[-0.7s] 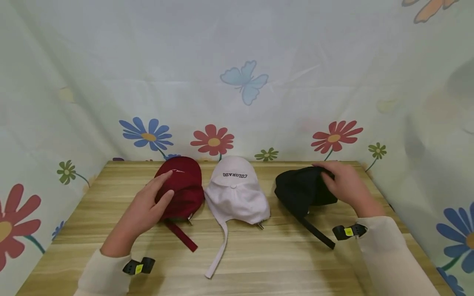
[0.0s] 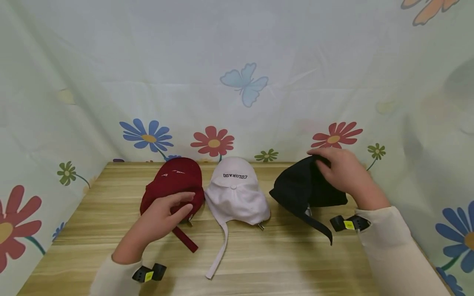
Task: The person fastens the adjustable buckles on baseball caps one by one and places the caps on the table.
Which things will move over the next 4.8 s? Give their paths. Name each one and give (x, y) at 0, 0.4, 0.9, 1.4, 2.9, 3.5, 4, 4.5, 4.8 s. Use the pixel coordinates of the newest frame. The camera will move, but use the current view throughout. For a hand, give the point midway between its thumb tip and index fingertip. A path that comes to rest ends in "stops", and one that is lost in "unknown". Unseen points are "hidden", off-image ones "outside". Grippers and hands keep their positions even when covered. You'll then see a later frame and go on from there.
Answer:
black baseball cap: (304, 184) (298, 175) (282, 168) (253, 171) (233, 173) (236, 175) (236, 171) stops
left hand: (191, 200) (197, 202) (217, 201) (237, 186) (217, 173) (215, 175) (211, 170) stops
right hand: (305, 157) (300, 143) (284, 136) (255, 136) (236, 145) (258, 175) (256, 205) (249, 206) (253, 202)

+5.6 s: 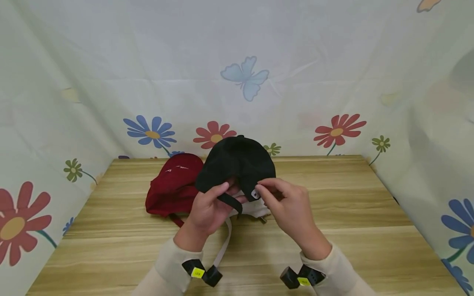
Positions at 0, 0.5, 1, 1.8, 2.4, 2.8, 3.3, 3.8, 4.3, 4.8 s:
black baseball cap: (236, 164) (235, 164) (236, 164) (236, 166) (238, 169) (234, 166) (232, 173) (232, 170) (230, 170) (228, 172)
left hand: (227, 175) (225, 173) (225, 174) (224, 177) (227, 179) (234, 180) (248, 205) (233, 194) (234, 198) (235, 203)
right hand: (252, 187) (252, 190) (252, 193) (249, 197) (247, 199) (247, 195) (249, 191) (252, 188) (250, 188) (248, 190)

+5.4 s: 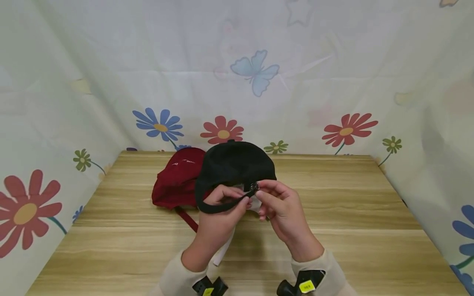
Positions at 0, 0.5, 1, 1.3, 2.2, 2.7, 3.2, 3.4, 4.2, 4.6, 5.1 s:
left hand: (241, 199) (245, 196) (245, 194) (244, 193) (242, 190) (237, 183) (237, 182) (237, 182) (238, 183) (233, 181) (234, 182)
right hand: (252, 188) (253, 188) (251, 189) (251, 190) (246, 191) (242, 186) stops

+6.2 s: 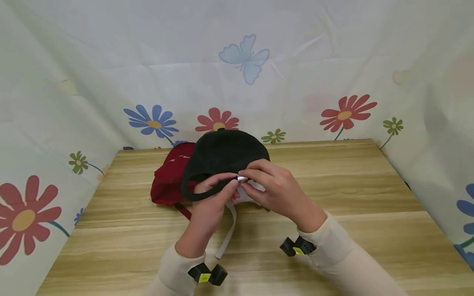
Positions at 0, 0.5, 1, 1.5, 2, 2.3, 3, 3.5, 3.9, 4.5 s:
right hand: (236, 181) (236, 181) (236, 182) (237, 182) (238, 184) (237, 183) (238, 184) (238, 183) (240, 182) (248, 182)

